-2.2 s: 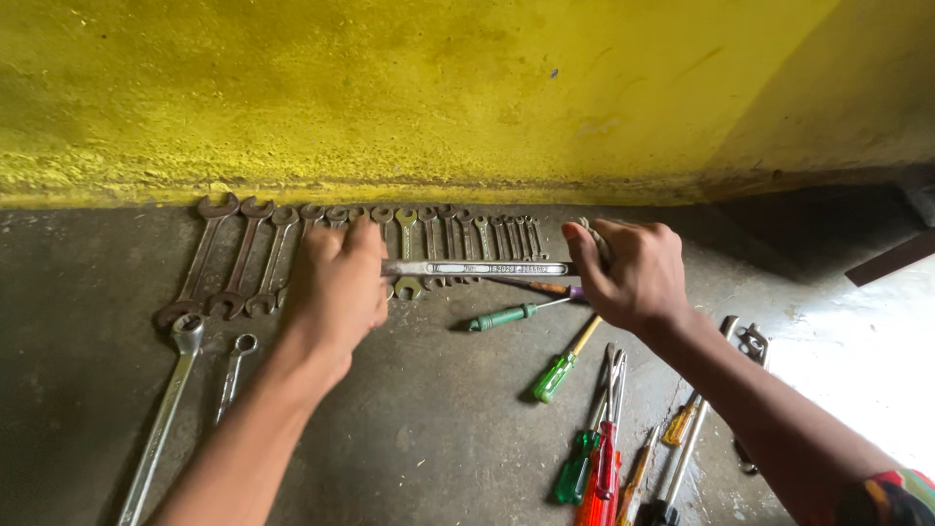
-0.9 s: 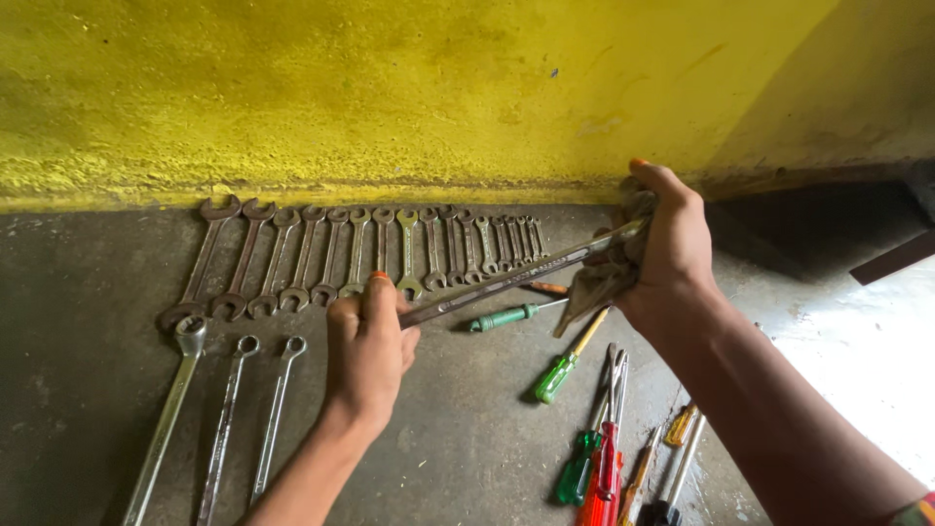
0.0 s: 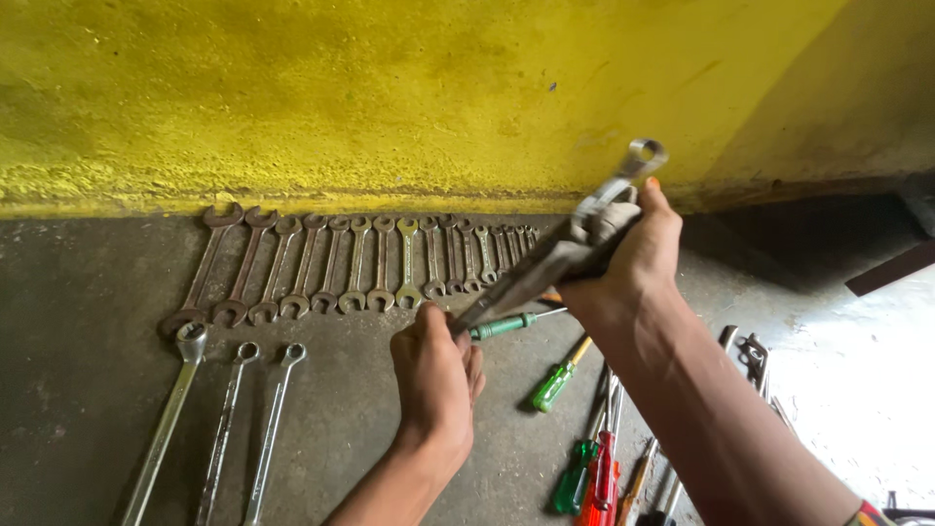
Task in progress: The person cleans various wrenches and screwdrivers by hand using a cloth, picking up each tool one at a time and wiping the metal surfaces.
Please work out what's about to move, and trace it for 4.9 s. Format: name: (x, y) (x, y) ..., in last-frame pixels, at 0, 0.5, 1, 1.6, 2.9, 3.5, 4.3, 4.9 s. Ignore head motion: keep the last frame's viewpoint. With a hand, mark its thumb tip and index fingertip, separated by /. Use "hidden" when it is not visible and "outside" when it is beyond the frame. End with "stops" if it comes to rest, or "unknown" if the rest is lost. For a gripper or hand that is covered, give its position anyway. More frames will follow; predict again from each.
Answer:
silver double-ended ring wrench: (533, 263) (460, 263) (545, 273) (582, 275) (484, 307) (514, 337) (501, 327) (473, 338)
dirty grey cloth rag: (587, 240) (582, 286) (430, 291) (477, 308) (600, 307) (546, 322) (565, 301) (580, 285)
left hand: (437, 316)/(450, 355) (399, 313)/(399, 346) (437, 308)/(453, 318) (473, 319)/(473, 340) (413, 297)/(397, 340) (480, 371)/(482, 383) (476, 334)/(476, 358) (441, 344)/(442, 368)
right hand: (647, 196)/(605, 208) (628, 251)/(593, 249) (440, 314)/(448, 301) (491, 271)/(495, 288) (590, 272)/(578, 251) (542, 274)/(534, 284) (534, 259)/(556, 301) (499, 346)/(498, 312)

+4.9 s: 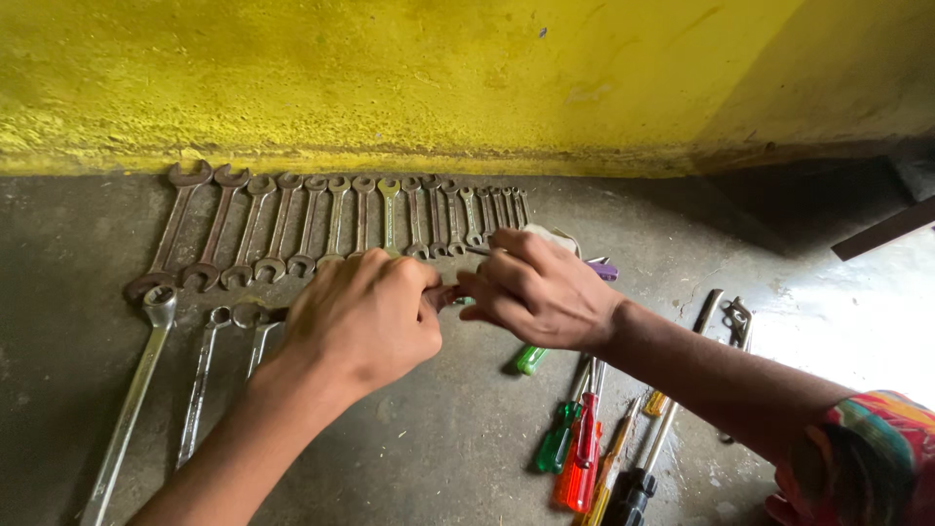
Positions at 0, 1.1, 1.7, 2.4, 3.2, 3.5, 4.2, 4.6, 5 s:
silver double-ended ring wrench: (438, 297) (445, 309) (453, 308) (410, 272) (456, 269) (504, 283) (442, 260) (487, 243) (467, 241)
dirty grey cloth rag: (552, 241) (585, 247) (582, 346) (535, 307) (397, 235) (451, 259) hidden hidden hidden
left hand: (405, 303)/(406, 328) (421, 323)/(415, 348) (454, 307)/(452, 317) (408, 256)/(409, 213) (380, 242)/(437, 217) (375, 218)/(427, 275) (388, 248)/(395, 288) (408, 245)/(417, 294) (384, 231)/(386, 280)
right hand: (466, 305)/(465, 268) (467, 290)/(489, 284) (485, 327)/(501, 332) (559, 249)/(542, 243) (390, 257)/(418, 249) (428, 262)/(471, 276) (480, 211)/(499, 246) (453, 218)/(464, 248) (573, 179)/(546, 207)

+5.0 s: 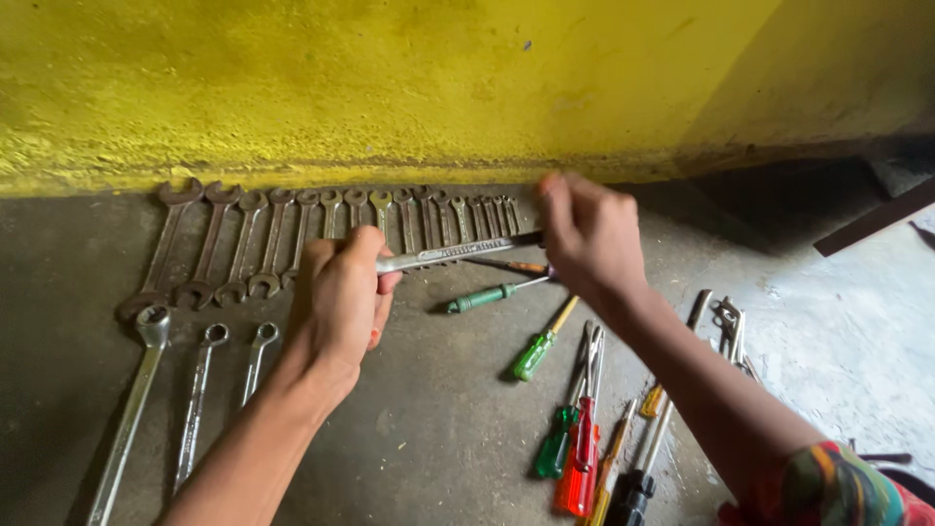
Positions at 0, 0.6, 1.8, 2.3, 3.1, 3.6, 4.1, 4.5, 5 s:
silver double-ended ring wrench: (456, 251) (471, 294) (445, 290) (448, 270) (431, 262) (413, 276) (428, 289) (433, 300) (451, 286)
dirty grey cloth rag: hidden (579, 206) hidden (557, 232) (623, 211) (509, 247) (575, 271) (544, 287) (534, 255)
left hand: (374, 245)/(378, 294) (422, 304)/(425, 335) (386, 308)/(369, 343) (388, 301)/(388, 306) (354, 273)/(352, 289) (350, 278)/(348, 306) (354, 279)/(363, 291) (346, 294)/(338, 325) (360, 277)/(359, 302)
right hand: (557, 186)/(533, 214) (563, 168)/(553, 208) (520, 221)/(540, 254) (578, 134)/(550, 175) (667, 111)/(602, 154) (496, 254)/(514, 252) (519, 200)/(544, 260) (514, 279)/(547, 306) (535, 230)/(551, 276)

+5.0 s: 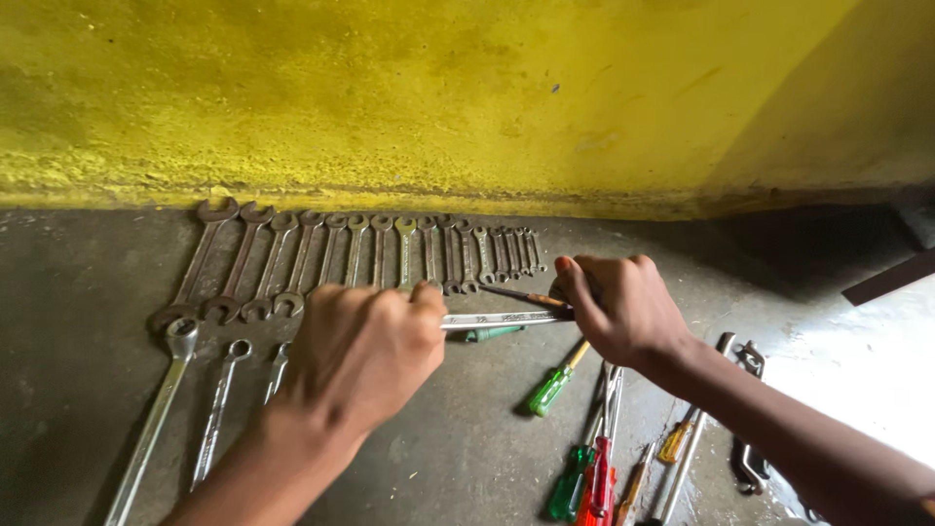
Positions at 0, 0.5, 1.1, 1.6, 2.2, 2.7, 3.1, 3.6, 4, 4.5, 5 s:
silver double-ended ring wrench: (482, 320) (461, 312) (358, 426) (315, 435) (308, 431) (322, 434) (305, 432) stops
dirty grey cloth rag: (564, 292) (607, 324) (555, 291) (525, 304) (528, 308) (525, 315) (526, 320) (524, 324) (521, 330) (531, 288) (599, 190)
left hand: (396, 307)/(394, 331) (376, 296)/(387, 279) (352, 434)/(365, 444) (309, 448)/(311, 460) (306, 444)/(298, 442) (327, 425)/(317, 412) (309, 428)/(303, 425) (312, 424)/(302, 418) (307, 425)/(296, 424) (284, 333)/(279, 342) (457, 169)/(442, 187)
right hand: (566, 269)/(579, 314) (550, 257)/(563, 310) (520, 224)/(523, 267) (470, 241)/(478, 287) (467, 258)/(488, 305) (457, 265)/(491, 311) (458, 272)/(480, 316) (453, 275)/(472, 315) (450, 277)/(477, 324) (464, 241)/(496, 280) (601, 135)/(561, 153)

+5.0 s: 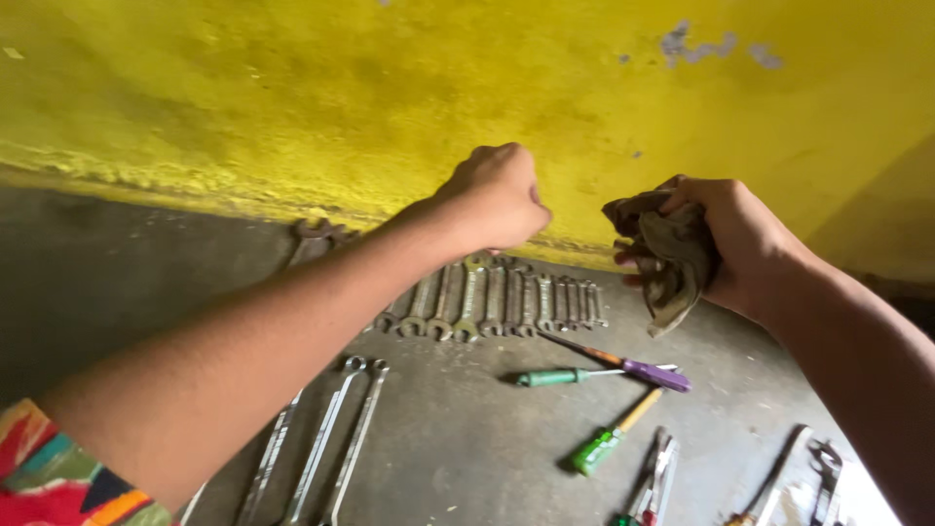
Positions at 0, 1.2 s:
left hand: (530, 217)/(514, 232) (733, 335)/(720, 334)
right hand: (673, 200)/(631, 212) outside

